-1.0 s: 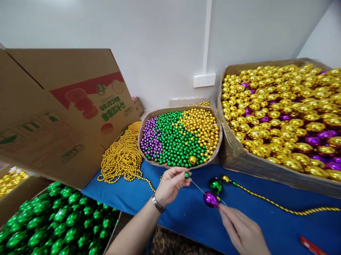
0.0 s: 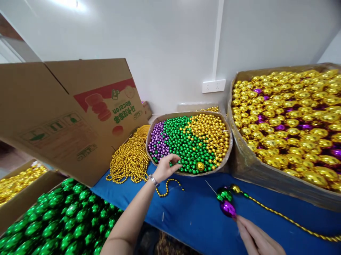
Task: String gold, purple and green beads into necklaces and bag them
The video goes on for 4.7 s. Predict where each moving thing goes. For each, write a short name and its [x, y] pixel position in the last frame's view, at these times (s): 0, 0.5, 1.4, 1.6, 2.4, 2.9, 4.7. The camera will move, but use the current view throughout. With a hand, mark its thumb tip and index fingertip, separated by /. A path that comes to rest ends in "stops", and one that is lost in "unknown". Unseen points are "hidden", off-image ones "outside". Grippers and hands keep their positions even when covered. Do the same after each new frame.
long beading needle: [212, 188] [231, 182] [221, 186] [217, 187] [215, 194] [215, 198] [213, 186]
large purple bead: [228, 208] [253, 205] [242, 210] [237, 210] [228, 210] [229, 213] [232, 216]
small green bead: [220, 198] [241, 193] [230, 198] [226, 198] [219, 199] [219, 202] [226, 207]
large gold bead: [200, 166] [200, 166] [204, 165] [206, 171] [210, 186] [209, 189] [220, 197]
left hand: [181, 165]/[181, 160] outside [209, 168]/[207, 161] [203, 167]/[205, 163] [207, 185]/[209, 178] [207, 189]/[208, 180] [170, 150]/[171, 149]
right hand: [243, 230]/[234, 218] [270, 224]/[258, 216] [257, 230]/[246, 220] [252, 228]/[241, 218] [241, 225]/[231, 217] [241, 225]/[233, 217] [239, 222]/[230, 207]

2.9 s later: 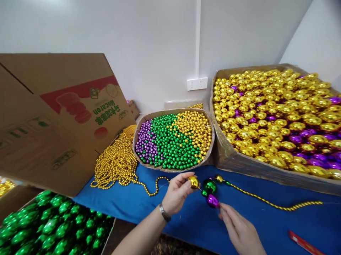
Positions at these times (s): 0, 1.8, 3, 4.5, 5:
long beading needle: [201, 190] [199, 179] [193, 194] outside hidden
large purple bead: [213, 202] [215, 205] [212, 210] [192, 177] [187, 177]
small green bead: [205, 193] [211, 197] [205, 204] hidden hidden
large gold bead: [194, 183] [205, 188] [198, 197] hidden hidden
left hand: [192, 183]/[193, 174] [157, 149]/[159, 148] [193, 189]/[192, 187] [199, 192]/[201, 192] [188, 195]/[193, 186]
right hand: [223, 211]/[217, 205] [222, 209]/[214, 197] [219, 214]/[211, 200] outside unknown

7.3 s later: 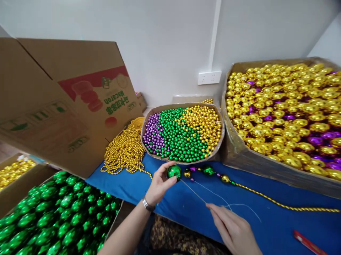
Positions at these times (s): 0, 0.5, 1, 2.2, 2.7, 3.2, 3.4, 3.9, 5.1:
long beading needle: [194, 191] [202, 196] [205, 199] [208, 201] [203, 177] [213, 176] [216, 174] [208, 177] hidden
large green bead: [174, 173] [188, 183] [192, 186] [194, 187] [214, 194] [221, 191] [222, 189] [216, 191] [226, 194]
small gold bead: hidden hidden hidden hidden hidden hidden [204, 152] [202, 166] hidden
left hand: [176, 178]/[174, 163] [192, 196]/[188, 173] [196, 198]/[187, 171] [198, 196]/[195, 174] [198, 166]/[198, 153] [206, 143]/[209, 141] [206, 149]/[207, 148] [203, 164]/[201, 162] [247, 173]/[244, 174]
right hand: [215, 215]/[206, 204] [217, 211]/[208, 203] [216, 212]/[209, 205] [217, 214]/[208, 208] [225, 211]/[216, 203] [234, 209]/[225, 203] [236, 207]/[227, 201] [232, 210]/[224, 202] [236, 194]/[228, 183]

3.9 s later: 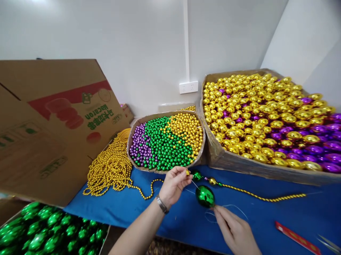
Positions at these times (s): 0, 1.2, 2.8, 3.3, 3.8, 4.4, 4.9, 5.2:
long beading needle: [194, 183] hidden hidden hidden [223, 193] [196, 187] [194, 190] [195, 190]
large green bead: [205, 196] [214, 198] [218, 198] stops
small gold bead: [188, 173] hidden [222, 210] stops
large purple bead: hidden hidden hidden hidden [187, 148] [180, 171] stops
large gold bead: hidden hidden hidden hidden [192, 145] [183, 163] stops
left hand: [187, 171]/[186, 170] [221, 176]/[220, 176] [242, 121]/[251, 119] [260, 143]/[256, 136] [197, 147]/[196, 142] [178, 165]/[181, 162] [178, 170]/[181, 165] [178, 170]/[181, 164]
right hand: [218, 214]/[211, 208] [220, 197]/[212, 187] unknown

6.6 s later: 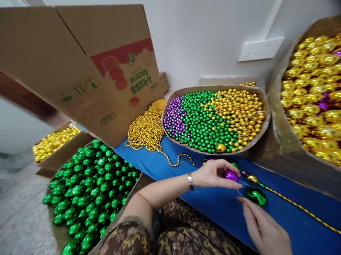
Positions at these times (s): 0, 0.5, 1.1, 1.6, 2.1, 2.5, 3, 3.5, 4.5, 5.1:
long beading needle: [239, 192] [231, 163] [233, 169] [236, 173] [232, 159] [232, 173] [221, 165] [224, 168] [229, 166] [228, 167]
large purple bead: [231, 177] [239, 187] [237, 187] [239, 189] [244, 185] [237, 185] [232, 184] [236, 186] [242, 187] [240, 187]
small green bead: hidden hidden hidden hidden hidden hidden [211, 143] [219, 153] [235, 176] [233, 177]
left hand: [243, 189]/[240, 174] [243, 175]/[249, 182] [241, 176]/[244, 184] [244, 178]/[247, 186] [248, 171]/[249, 180] [233, 165]/[239, 165] [210, 142]/[212, 141] [219, 152]/[217, 149] [221, 139]/[224, 139] [216, 141]/[220, 143]
right hand: [244, 209]/[238, 198] [239, 202]/[236, 194] [231, 197]/[229, 186] [290, 253]/[280, 247] [297, 253]/[289, 233] [240, 195]/[235, 192] [242, 197]/[235, 192] [248, 202]/[238, 195] [251, 203]/[243, 196] [251, 204]/[242, 197]

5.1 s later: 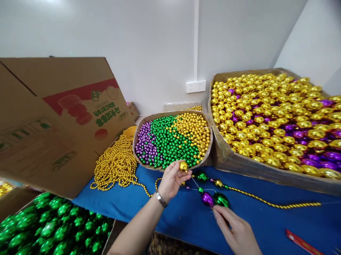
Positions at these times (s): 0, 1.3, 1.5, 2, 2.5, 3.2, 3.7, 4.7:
long beading needle: [195, 182] [195, 186] [197, 188] [196, 184] [195, 179] [186, 179] [187, 185] [222, 183]
large green bead: [221, 201] [221, 201] [221, 201] [221, 201] [221, 201] [221, 201] [221, 201] [208, 201]
large purple bead: [207, 199] [205, 199] [205, 201] [205, 202] [211, 205] [207, 203] [204, 206] hidden
large gold bead: [183, 167] [188, 178] [191, 182] [196, 186] [201, 189] [192, 187] [191, 190] [219, 215]
small green bead: [201, 191] [198, 191] [200, 192] [201, 195] [206, 198] [200, 195] [198, 198] hidden
small purple bead: hidden hidden hidden hidden hidden [180, 172] [186, 183] [223, 212]
left hand: [179, 161]/[184, 161] [186, 177]/[188, 171] [188, 184]/[191, 174] [194, 189]/[196, 177] [146, 156]/[148, 156] [179, 170]/[180, 168] [188, 184]/[187, 178] [224, 220]/[219, 185]
right hand: [217, 212]/[211, 209] [214, 213]/[210, 207] [215, 213]/[210, 208] [210, 206]/[207, 196] [216, 208]/[212, 198] [216, 207]/[210, 197] [211, 211]/[206, 201] [226, 204]/[215, 196]

